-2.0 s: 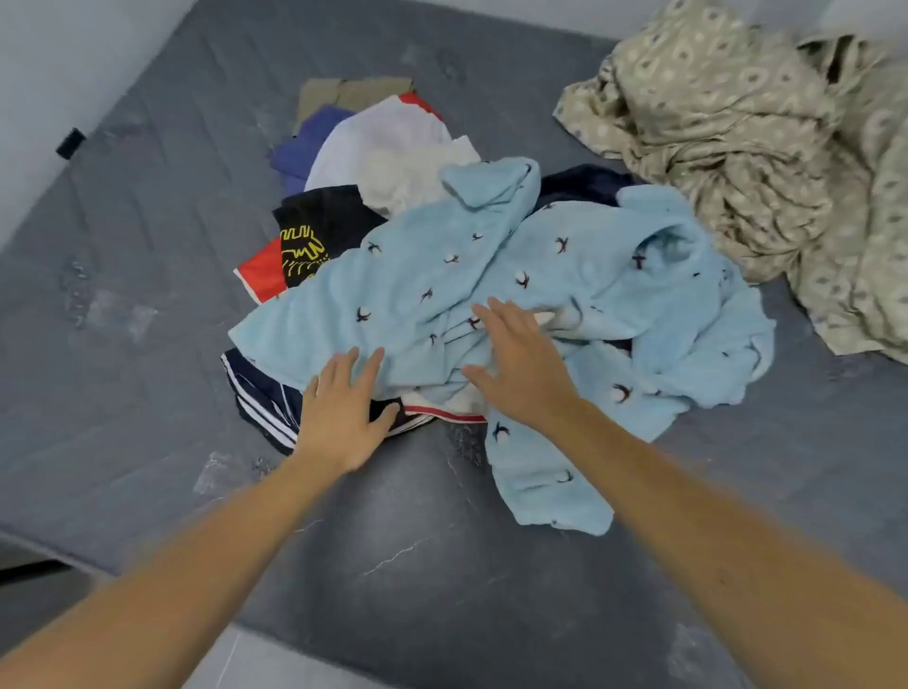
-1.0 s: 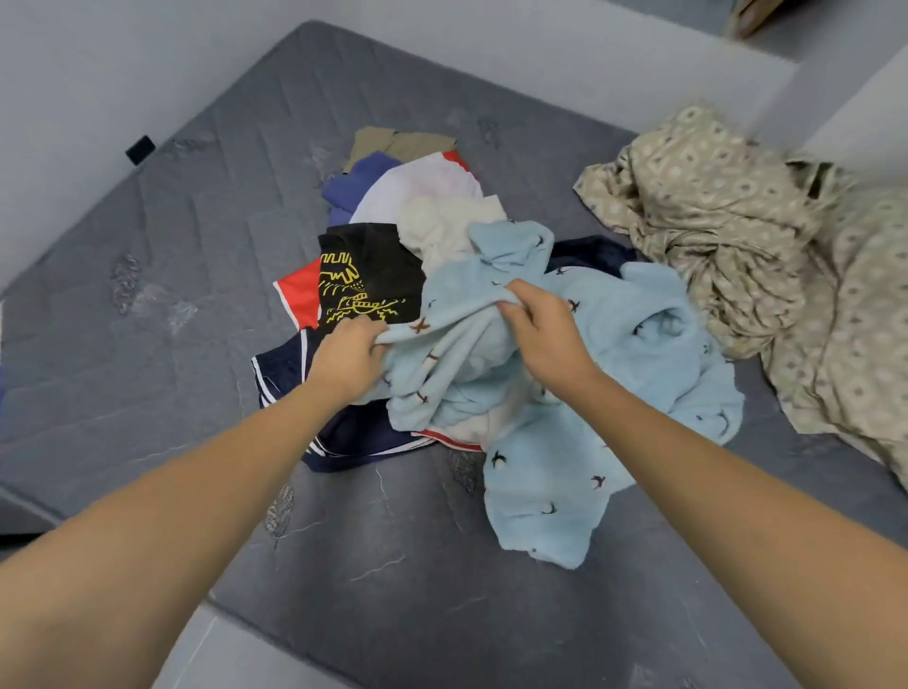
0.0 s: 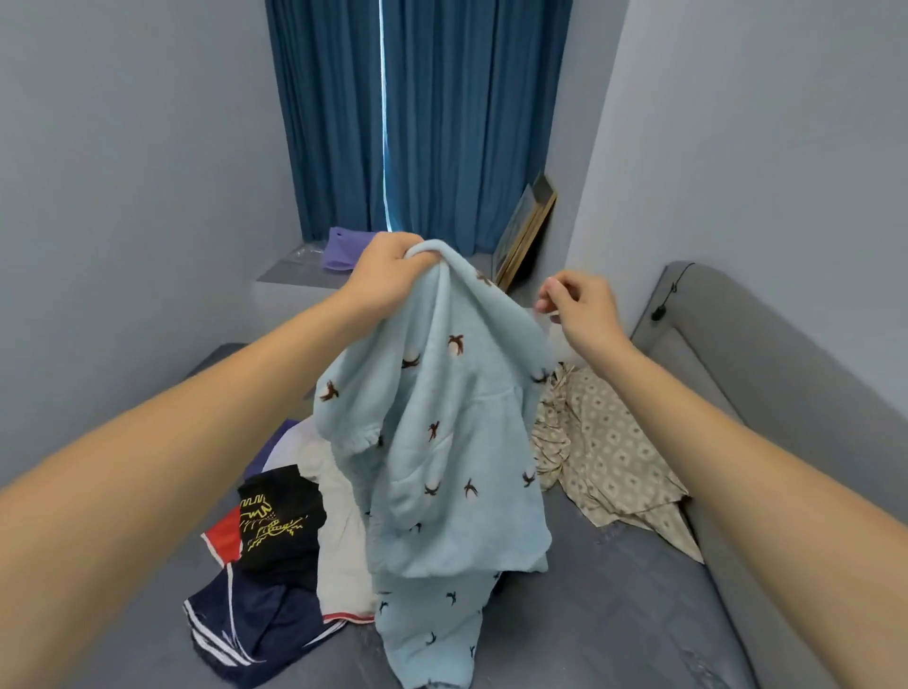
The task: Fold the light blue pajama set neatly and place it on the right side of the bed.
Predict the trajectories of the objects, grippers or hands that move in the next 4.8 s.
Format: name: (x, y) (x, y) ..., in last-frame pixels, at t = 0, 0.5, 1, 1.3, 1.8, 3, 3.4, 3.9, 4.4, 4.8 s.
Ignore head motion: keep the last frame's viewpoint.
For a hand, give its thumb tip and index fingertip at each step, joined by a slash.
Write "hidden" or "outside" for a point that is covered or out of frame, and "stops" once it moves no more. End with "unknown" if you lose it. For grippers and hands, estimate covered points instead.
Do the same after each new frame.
light blue pajama pants: (454, 426) (459, 431) (477, 477) (486, 463) (491, 380) (514, 411) (503, 398) (442, 433) (326, 622) (231, 652)
left hand: (430, 253)/(421, 276) (460, 265)/(472, 273) (495, 354)/(494, 315) (475, 300)/(487, 275) (420, 262)/(445, 244) (396, 237)/(370, 252) (394, 205)/(335, 215) (275, 196)/(252, 225) (299, 321)/(283, 336) (223, 368)/(200, 327)
right hand: (551, 283)/(538, 299) (452, 430)/(461, 417) (491, 339)/(482, 314) (487, 368)/(493, 344) (562, 302)/(588, 306) (663, 300)/(708, 297) (678, 239)/(682, 248) (576, 187)/(590, 189) (315, 350)/(317, 338) (296, 412)/(290, 341)

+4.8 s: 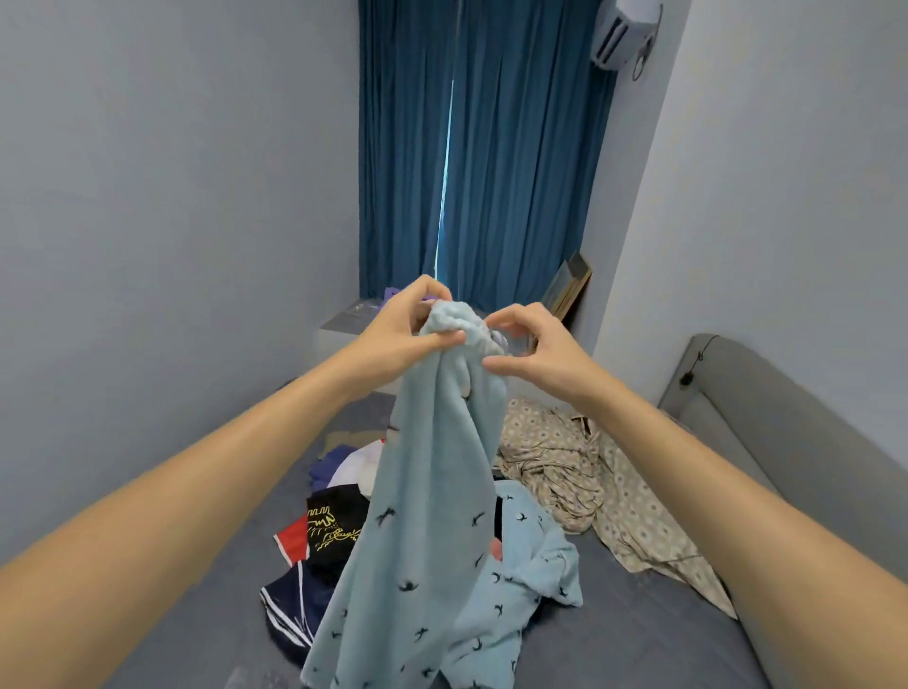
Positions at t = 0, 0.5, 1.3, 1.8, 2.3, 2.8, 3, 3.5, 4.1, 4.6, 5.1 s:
light blue pajama pants: (426, 504) (426, 495) (501, 539) outside outside (571, 624) (524, 573) (501, 583) (502, 604) (504, 649) (506, 669)
left hand: (465, 335)/(448, 318) (412, 308)/(394, 296) (460, 338)/(440, 327) (597, 377)/(552, 377) (670, 428)/(622, 428) (524, 446)/(505, 445) (496, 443)/(483, 442) (485, 486)/(479, 465) (492, 588)/(480, 562) outside/(454, 681) outside
right hand: (483, 366)/(481, 331) (485, 348)/(510, 343) (550, 346)/(571, 331) (735, 409)/(749, 389) (793, 458)/(799, 435) (587, 454)/(593, 436) (543, 450)/(545, 433) (523, 490)/(522, 469) (523, 593)/(526, 569) outside outside

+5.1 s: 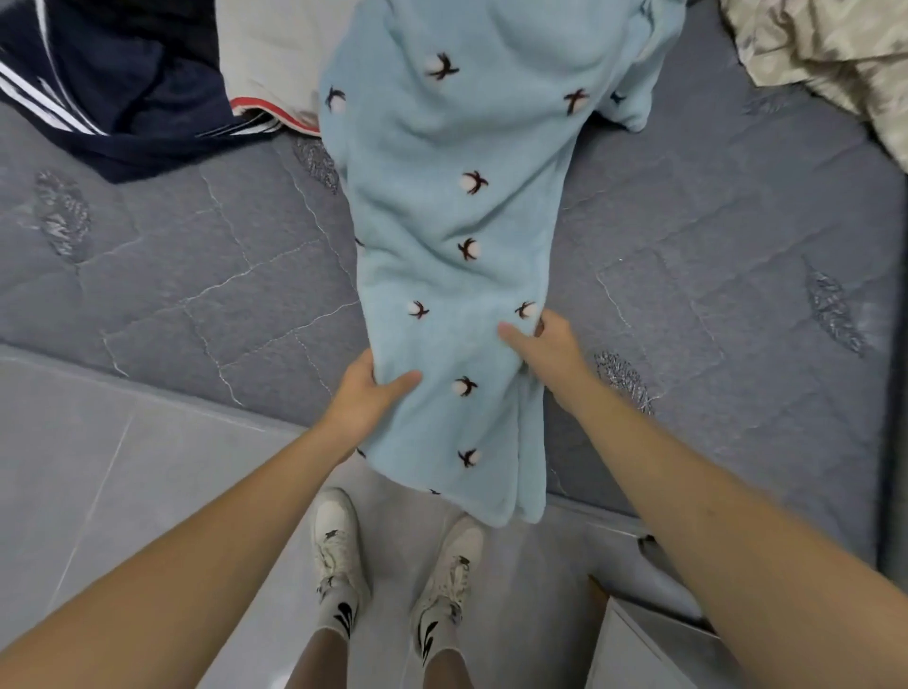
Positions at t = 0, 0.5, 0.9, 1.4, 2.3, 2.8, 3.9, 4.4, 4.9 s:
light blue pajama pants: (461, 199) (467, 206) (467, 229) (465, 236) (471, 32) outside (502, 3) outside outside
left hand: (422, 372)/(410, 345) (432, 424)/(410, 417) (435, 481)/(434, 459) (440, 536)/(437, 512) (301, 467)/(348, 397) outside outside (413, 10)/outside (430, 92)/(382, 90)
right hand: (504, 327)/(507, 321) (508, 396)/(537, 387) (522, 438)/(519, 437) (506, 510)/(508, 496) (606, 414)/(568, 358) (630, 62)/(650, 22) outside (592, 21)/outside (588, 102)/(584, 110)

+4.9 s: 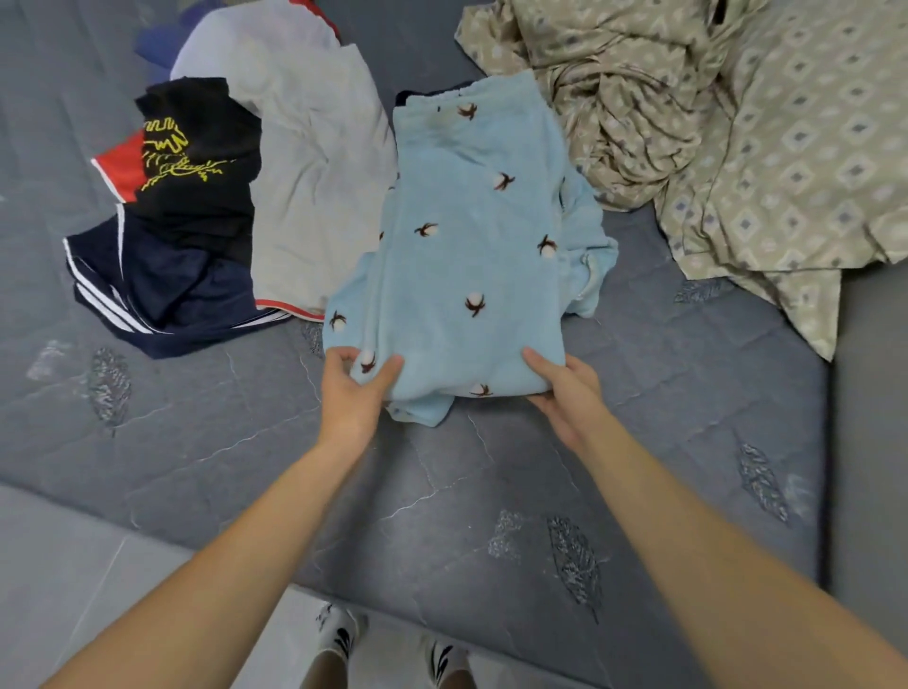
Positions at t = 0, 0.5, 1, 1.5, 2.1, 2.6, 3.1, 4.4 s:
light blue pajama pants: (468, 249) (506, 254) (498, 232) (484, 166) (460, 173) (476, 180) (475, 175) (745, 544)
left hand: (400, 358)/(365, 353) (403, 376)/(417, 366) (403, 362)/(416, 330) (398, 103)/(393, 108) (419, 134)/(384, 141) (431, 141)/(400, 181) (432, 145)/(425, 149) (799, 498)/(807, 483)
right hand: (523, 354)/(525, 347) (595, 353)/(617, 311) (600, 348)/(588, 317) (559, 101)/(580, 94) (454, 157)/(447, 123) (516, 136)/(555, 122) (515, 145)/(533, 137) (779, 602)/(811, 609)

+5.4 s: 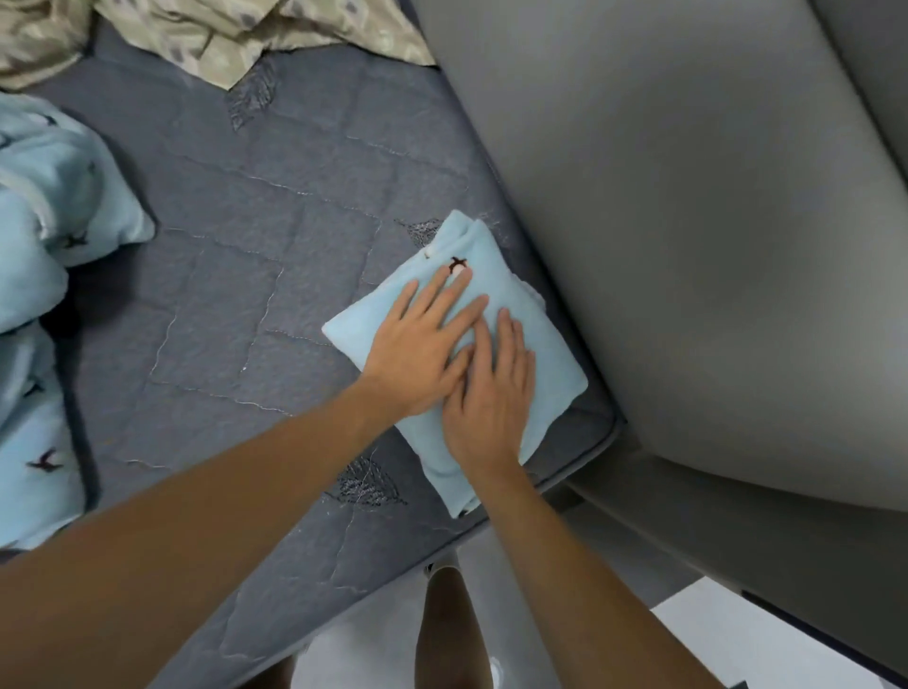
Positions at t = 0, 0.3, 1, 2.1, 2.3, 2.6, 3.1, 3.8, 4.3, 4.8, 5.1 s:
light blue pajama pants: (454, 362) (451, 349) (427, 375) stops
light blue pajama top: (43, 263) (43, 263) (43, 263) hidden outside outside outside hidden hidden hidden hidden
left hand: (467, 343)/(478, 297) (461, 339)/(468, 289) (103, 357)/(90, 279) outside outside outside outside unknown
right hand: (468, 366)/(487, 320) (462, 353)/(479, 310) (118, 345)/(132, 260) outside outside outside outside unknown

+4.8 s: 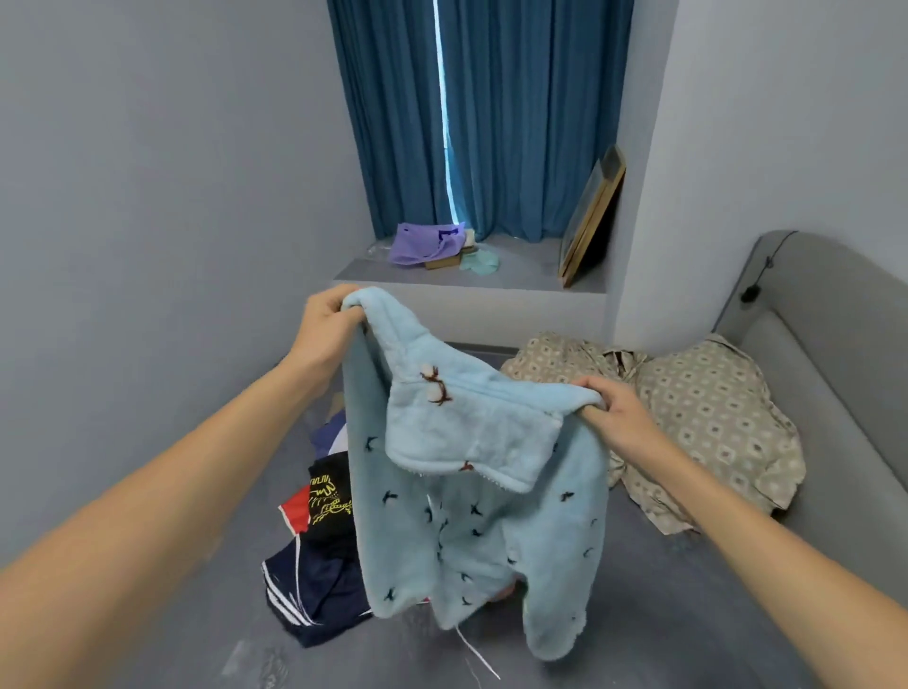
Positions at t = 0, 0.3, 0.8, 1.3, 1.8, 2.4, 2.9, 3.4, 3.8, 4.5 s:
light blue pajama top: (475, 476) (433, 506) (246, 565) (217, 648) (368, 553) (399, 555) (412, 548) (425, 543) (433, 547) (446, 548)
left hand: (363, 318)/(382, 313) (268, 354)/(292, 346) (127, 435)/(147, 432) (153, 458)/(153, 467) (325, 451)/(327, 457) (396, 465)/(404, 455) (482, 482)/(481, 483) (506, 493)/(499, 494) (513, 499)/(505, 498) (523, 489)/(513, 493)
right hand: (578, 408)/(567, 407) (541, 372)/(525, 378) (420, 434)/(403, 457) (397, 498)/(387, 510) (443, 467)/(449, 475) (455, 476)/(468, 476) (482, 491)/(492, 490) (512, 515)/(524, 514) (546, 562)/(553, 565) (613, 576)/(642, 595)

